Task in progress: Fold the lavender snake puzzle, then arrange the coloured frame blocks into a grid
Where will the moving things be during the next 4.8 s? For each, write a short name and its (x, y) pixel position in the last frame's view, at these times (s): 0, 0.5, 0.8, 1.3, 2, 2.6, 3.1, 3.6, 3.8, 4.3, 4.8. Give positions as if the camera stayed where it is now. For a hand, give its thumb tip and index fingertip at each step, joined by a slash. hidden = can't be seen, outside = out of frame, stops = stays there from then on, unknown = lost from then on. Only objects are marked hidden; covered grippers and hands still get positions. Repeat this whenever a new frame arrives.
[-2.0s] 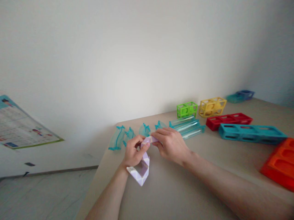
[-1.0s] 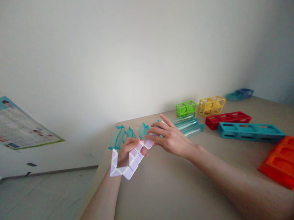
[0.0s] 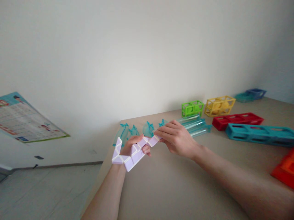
lavender snake puzzle: (136, 153) (135, 149) (136, 150) (134, 149) (132, 150) (132, 152) (127, 155) (125, 169) (125, 170) (123, 172) (127, 163)
left hand: (143, 134)/(151, 141) (143, 131)/(146, 142) (144, 131)/(149, 140) (139, 132)/(149, 138) (139, 133)/(147, 137) (138, 136)/(147, 137) (133, 143)/(145, 146) (130, 166)/(144, 158) (131, 167)/(144, 159) (130, 167)/(142, 160) unknown
right hand: (159, 139)/(156, 136) (161, 134)/(155, 129) (160, 133)/(156, 130) (158, 143)/(154, 135) (158, 143)/(155, 138) (159, 142)/(157, 156) (156, 154)/(157, 152) (156, 168)/(152, 161) (155, 170)/(150, 163) (155, 167)/(149, 165) (156, 153)/(147, 148)

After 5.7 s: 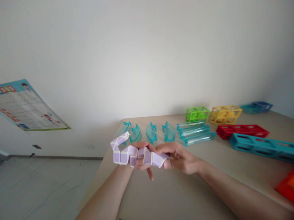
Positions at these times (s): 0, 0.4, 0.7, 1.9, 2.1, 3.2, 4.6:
lavender snake puzzle: (140, 155) (145, 142) (153, 127) (153, 129) (152, 129) (145, 126) (150, 128)
left hand: (147, 143)/(151, 152) (141, 130)/(154, 132) (140, 129)/(149, 126) (148, 132)/(151, 127) (146, 133)/(150, 126) (144, 134)/(145, 126) (144, 131)/(149, 128)
right hand: (164, 166)/(159, 164) (167, 141)/(164, 141) (164, 146)/(162, 140) (158, 148)/(156, 143) (158, 148)/(155, 144) (153, 144)/(156, 143) (159, 150)/(155, 158)

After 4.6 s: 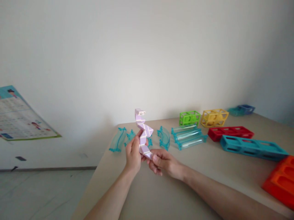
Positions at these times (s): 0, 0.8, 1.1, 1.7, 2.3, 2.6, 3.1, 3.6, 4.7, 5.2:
lavender snake puzzle: (145, 133) (141, 132) (147, 129) (146, 139) (172, 158) (179, 164) (174, 171) stops
curved clear teal track piece: (118, 139) (118, 139) (118, 139) (118, 139) (118, 139) (118, 139) (118, 139) (119, 138) (131, 133) (131, 133)
right hand: (153, 156)/(149, 164) (150, 152)/(148, 145) (161, 138)/(158, 142) (167, 133)/(162, 131) (188, 155)/(186, 149) (199, 164)/(192, 152) (204, 157)/(189, 143) (158, 125)/(158, 124) (142, 140)/(149, 131) (147, 134)/(150, 130)

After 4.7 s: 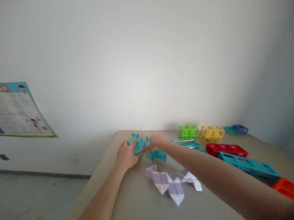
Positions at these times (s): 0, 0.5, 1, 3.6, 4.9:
curved clear teal track piece: (132, 141) (131, 140) (132, 139) (118, 137) (132, 138)
curved clear teal track piece: (139, 145) (138, 145) (137, 142) (132, 142) (139, 140)
curved clear teal track piece: (149, 151) (150, 153) (147, 148) (147, 144) (147, 144)
curved clear teal track piece: (160, 155) (160, 155) (160, 155) (160, 155) (165, 142)
straight clear teal track pieces: (188, 145) (188, 145) (188, 145) hidden (157, 134)
left hand: (139, 153)/(137, 140) (138, 151)/(135, 147) (132, 148)/(134, 144) (122, 136)/(116, 129) (136, 141)/(128, 134)
right hand: (142, 148)/(149, 140) (147, 143)/(150, 140) (143, 139)/(145, 137) unknown

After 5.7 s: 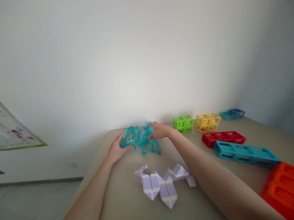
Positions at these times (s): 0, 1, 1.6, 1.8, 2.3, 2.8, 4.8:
lavender snake puzzle: (164, 185) (156, 165) (173, 179) (159, 179) (150, 177) (144, 170) (148, 170)
left hand: (131, 146)/(124, 132) (119, 144)/(121, 146) (163, 173)/(171, 164) (157, 149)/(163, 155) (159, 154)/(157, 159) (151, 147)/(152, 154) unknown
right hand: (149, 140)/(146, 125) (172, 172)/(171, 168) (167, 145)/(169, 149) (161, 143)/(161, 149) (159, 145)/(166, 157) (161, 147)/(156, 146) (158, 153)/(158, 151)

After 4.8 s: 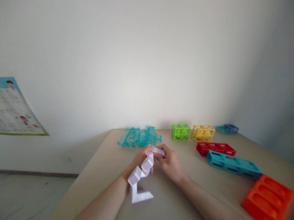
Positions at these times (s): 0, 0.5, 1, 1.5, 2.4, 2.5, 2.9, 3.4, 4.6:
lavender snake puzzle: (145, 167) (147, 167) (144, 168) (143, 169) (148, 176) (147, 177) (150, 178) (147, 179) (152, 179)
right hand: (156, 153)/(156, 152) (158, 154)/(154, 145) (162, 148)/(157, 149) (159, 154)/(157, 155) (158, 150)/(160, 159) (158, 150)/(160, 159) (159, 148)/(158, 152) unknown

